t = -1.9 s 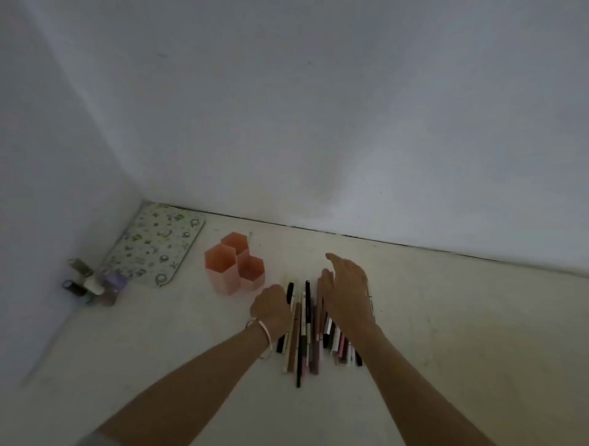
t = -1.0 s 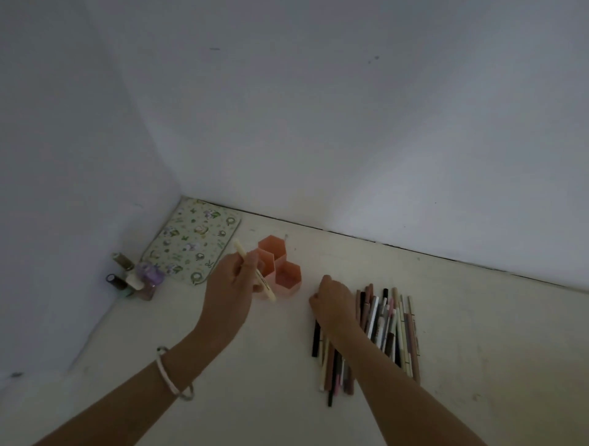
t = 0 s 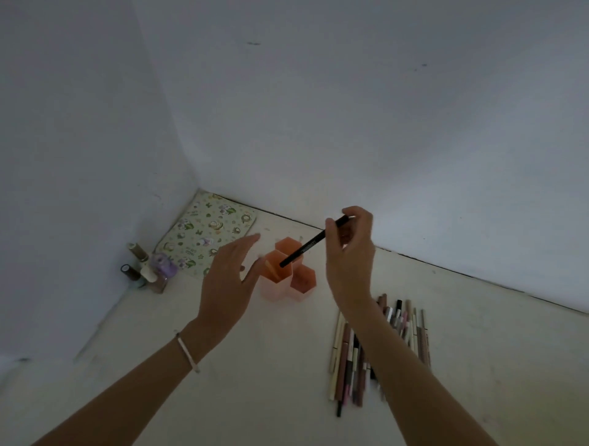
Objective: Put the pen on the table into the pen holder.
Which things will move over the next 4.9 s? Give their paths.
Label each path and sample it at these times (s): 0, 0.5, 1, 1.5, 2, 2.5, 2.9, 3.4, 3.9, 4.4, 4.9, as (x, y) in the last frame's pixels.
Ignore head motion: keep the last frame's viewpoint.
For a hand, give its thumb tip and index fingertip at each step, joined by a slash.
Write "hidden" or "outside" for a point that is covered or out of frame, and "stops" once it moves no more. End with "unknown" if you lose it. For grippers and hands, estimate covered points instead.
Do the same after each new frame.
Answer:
black pen: (315, 241) (285, 272) stops
slim cream pen with gold bands: (337, 342) (337, 342) (346, 323) (314, 265) (241, 228) (263, 265) (263, 265) (263, 265) hidden hidden hidden
slim cream pen: (336, 363) (336, 363) (336, 363) (334, 359) (339, 286) (300, 247) (288, 260) stops
rose-brown pen: (343, 361) (343, 361) (343, 361) (343, 361) (343, 361) (343, 361) (343, 361) (337, 366) (313, 325) (243, 236) hidden
white pen with olive cap: hidden hidden hidden hidden (352, 349) (352, 349) (352, 349) (352, 349) (352, 342) (363, 253) (298, 253)
left hand: (258, 257)/(256, 239) (329, 325)/(334, 319) (341, 322)/(335, 321) (311, 256)/(289, 206) (243, 220)/(209, 184) (230, 258)/(237, 247) (313, 321)/(321, 318) (342, 319)/(342, 310) (317, 279)/(315, 270) (228, 193)/(218, 189) (245, 272)/(250, 262)
right hand: (331, 220)/(342, 213) (364, 240)/(359, 228) (399, 292)/(392, 277) (348, 315)/(347, 316) (360, 252)/(356, 250) (322, 227)/(322, 219) (331, 255)/(328, 235) (414, 297)/(404, 283) (357, 317)/(354, 314) (387, 237)/(389, 221) (310, 239)/(311, 227)

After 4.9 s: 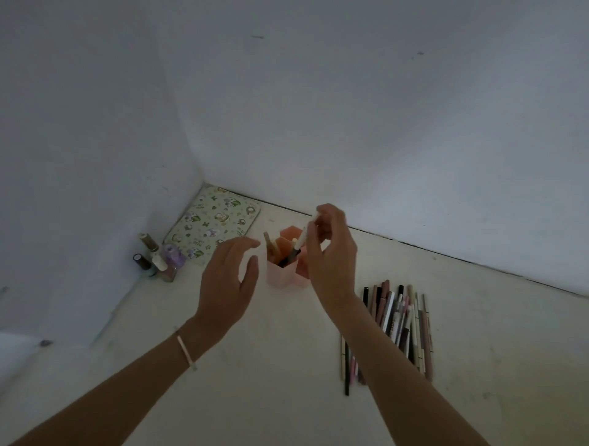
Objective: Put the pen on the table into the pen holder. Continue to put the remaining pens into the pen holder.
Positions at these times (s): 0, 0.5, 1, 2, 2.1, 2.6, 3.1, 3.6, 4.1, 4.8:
white pen with olive cap: (303, 238) (280, 257) (280, 257) hidden hidden hidden hidden hidden hidden hidden
slim beige pen: (342, 354) (342, 354) (354, 342) (359, 311) (342, 308) (259, 243) hidden hidden hidden hidden
slim black pencil: (347, 360) (347, 360) (347, 360) (345, 360) (346, 359) (357, 232) (286, 251) hidden hidden hidden
beige pen with black cap: (394, 327) (394, 327) (394, 327) (394, 327) (394, 327) (394, 327) (379, 323) (372, 321) (359, 280) (260, 242)
pink and silver pen: (357, 344) (357, 344) (357, 344) (357, 344) (357, 344) (357, 344) (357, 344) (357, 344) (357, 344) (356, 311)
left hand: (253, 256)/(257, 247) (341, 312)/(338, 304) (343, 307)/(337, 304) (327, 256)/(330, 231) (317, 250)/(320, 227) (255, 215)/(251, 193) (274, 297)/(278, 297) (366, 316)/(351, 307) (351, 282)/(350, 268) (264, 238)/(262, 229)
right hand: (314, 224)/(315, 211) (373, 259)/(371, 240) (391, 288)/(386, 272) (353, 318)/(350, 312) (351, 322)/(346, 309) (369, 215)/(390, 187) (292, 248)/(288, 239) (416, 273)/(410, 254) (388, 286)/(381, 277) (358, 280)/(361, 269)

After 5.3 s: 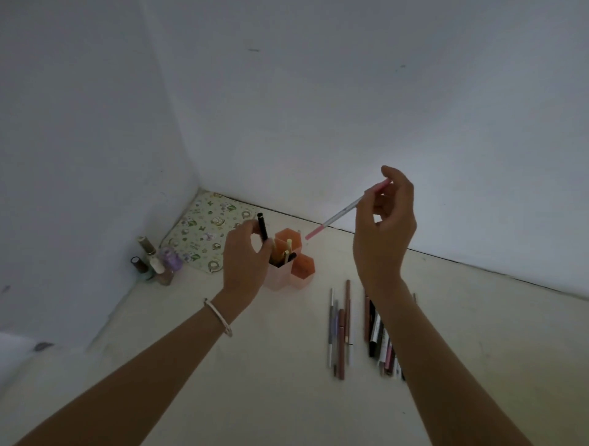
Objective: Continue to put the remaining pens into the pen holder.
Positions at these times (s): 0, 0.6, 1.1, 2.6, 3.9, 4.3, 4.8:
beige pen with black cap: (264, 234) (268, 256) (268, 256) hidden hidden hidden hidden
pink and silver pen: (348, 210) (274, 248) (274, 248) hidden hidden hidden hidden
slim silver pen: (330, 328) (330, 328) (351, 310) hidden hidden hidden hidden
lavender pen: (336, 337) (336, 337) (336, 337) (316, 230) hidden hidden hidden
brown pen: (341, 344) (341, 344) (341, 344) (341, 344) (324, 274) (257, 226) hidden
slim rose-gold pencil: (348, 313) (348, 313) (348, 313) hidden (361, 316) (347, 240) (329, 219)
left hand: (270, 238)/(265, 229) (260, 306)/(263, 297) (335, 308)/(327, 304) (244, 257)/(242, 239) (320, 266)/(318, 234) (252, 223)/(233, 195) (277, 237)/(277, 238)
right hand: (375, 190)/(382, 169) (295, 248)/(285, 232) (399, 270)/(389, 253) (334, 213)/(342, 199) (364, 285)/(363, 281) (366, 217)/(367, 206) (354, 201)/(356, 185)

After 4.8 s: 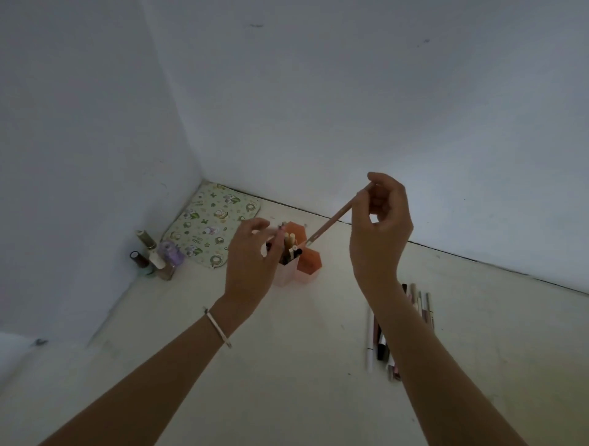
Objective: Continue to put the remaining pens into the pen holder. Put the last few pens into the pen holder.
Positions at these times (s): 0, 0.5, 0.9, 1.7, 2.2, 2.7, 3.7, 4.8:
slim rose-gold pencil: (337, 217) (301, 240) (308, 228) hidden hidden hidden hidden hidden
white pen: (370, 338) hidden hidden (369, 336) (367, 306) (282, 236) (271, 256) (271, 256)
dusty pink pen: (381, 309) (381, 309) (381, 309) (381, 309) (381, 309) (366, 279) (296, 247) hidden
pale gray pen: hidden (391, 314) (391, 314) (391, 314) (391, 314) (391, 314) (391, 314) (352, 277)
white pen with printed label: hidden hidden hidden (406, 334) (406, 334) (406, 334) (406, 334) (388, 327)
left hand: (281, 233)/(281, 233) (242, 250)/(250, 233) (274, 287)/(286, 273) (371, 322)/(365, 306) (373, 302)/(366, 283) (282, 224)/(267, 194) (257, 302)/(264, 297) (358, 287)/(362, 289)
right hand: (365, 195)/(368, 178) (305, 232)/(304, 228) (328, 214)/(330, 204) (447, 269)/(433, 250) (403, 274)/(397, 263) (374, 253)/(374, 245) (296, 248)/(292, 236) (383, 311)/(389, 294)

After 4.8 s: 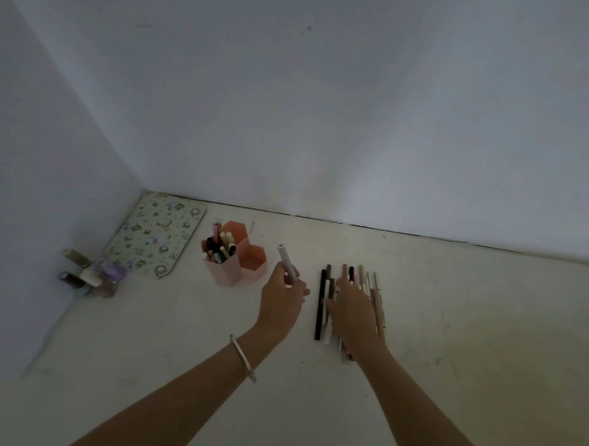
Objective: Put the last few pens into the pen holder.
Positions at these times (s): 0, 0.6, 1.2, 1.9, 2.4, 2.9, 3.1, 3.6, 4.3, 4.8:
pale gray pen: (289, 267) (163, 212) hidden hidden hidden hidden hidden hidden hidden hidden
white pen with printed label: (338, 311) (301, 219) (240, 211) hidden hidden hidden hidden hidden hidden hidden
thick black pen: (320, 304) (320, 304) (320, 304) (320, 304) (277, 277) (208, 231) (161, 208) (215, 234) stops
white pen with gray cap: (327, 292) (327, 292) (327, 292) (327, 292) (327, 292) (305, 269) (298, 226) (256, 202) (224, 245) hidden
left hand: (299, 276)/(301, 277) (175, 205)/(134, 174) (203, 244)/(207, 229) (247, 305)/(256, 293) (277, 283)/(276, 257) (215, 221)/(209, 220) (163, 201)/(152, 196) (205, 240)/(201, 221) (192, 249)/(196, 230) (333, 292)/(324, 288)
right hand: (332, 296)/(337, 279) (314, 207)/(326, 186) (256, 201)/(267, 178) (286, 222)/(284, 199) (341, 261)/(336, 240) (306, 258)/(310, 236) (304, 215)/(313, 192) (265, 195)/(279, 168) (235, 241)/(223, 224) (379, 237)/(369, 218)

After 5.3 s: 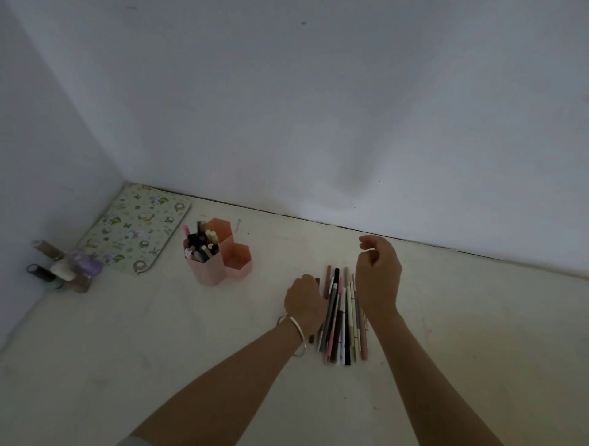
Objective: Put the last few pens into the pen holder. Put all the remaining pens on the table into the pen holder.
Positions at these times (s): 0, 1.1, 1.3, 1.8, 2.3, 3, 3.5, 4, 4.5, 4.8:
dark brown pen: (315, 311) (202, 203) (201, 227) hidden hidden hidden hidden hidden hidden hidden
long rose-brown pencil: (327, 290) (269, 191) (242, 197) (214, 209) (190, 218) stops
gray pen with silver ends: hidden (269, 304) (269, 304) (269, 304) (295, 318) (262, 223) (198, 196) (207, 209) stops
gray pen: hidden (301, 315) (301, 315) (301, 315) (301, 315) (307, 319) (256, 194) (215, 218) stops
pink pen: hidden (305, 319) (305, 319) (305, 319) (305, 319) (305, 319) (305, 319) (310, 317) (315, 316) (318, 305)
left hand: (318, 295)/(310, 287) (199, 196)/(199, 181) (195, 178)/(197, 183) (208, 171)/(219, 164) (304, 291)/(298, 282) (263, 204)/(253, 162) (198, 189)/(197, 173) (179, 159)/(194, 152) (316, 290)/(313, 286) (319, 296)/(315, 292)
right hand: (369, 257)/(360, 240) (309, 169)/(311, 158) (277, 177)/(278, 166) (269, 194)/(261, 164) (373, 240)/(363, 223) (305, 290)/(301, 280) (271, 181)/(277, 163) (233, 209)/(223, 189) (363, 234)/(356, 206) (373, 259)/(367, 234)

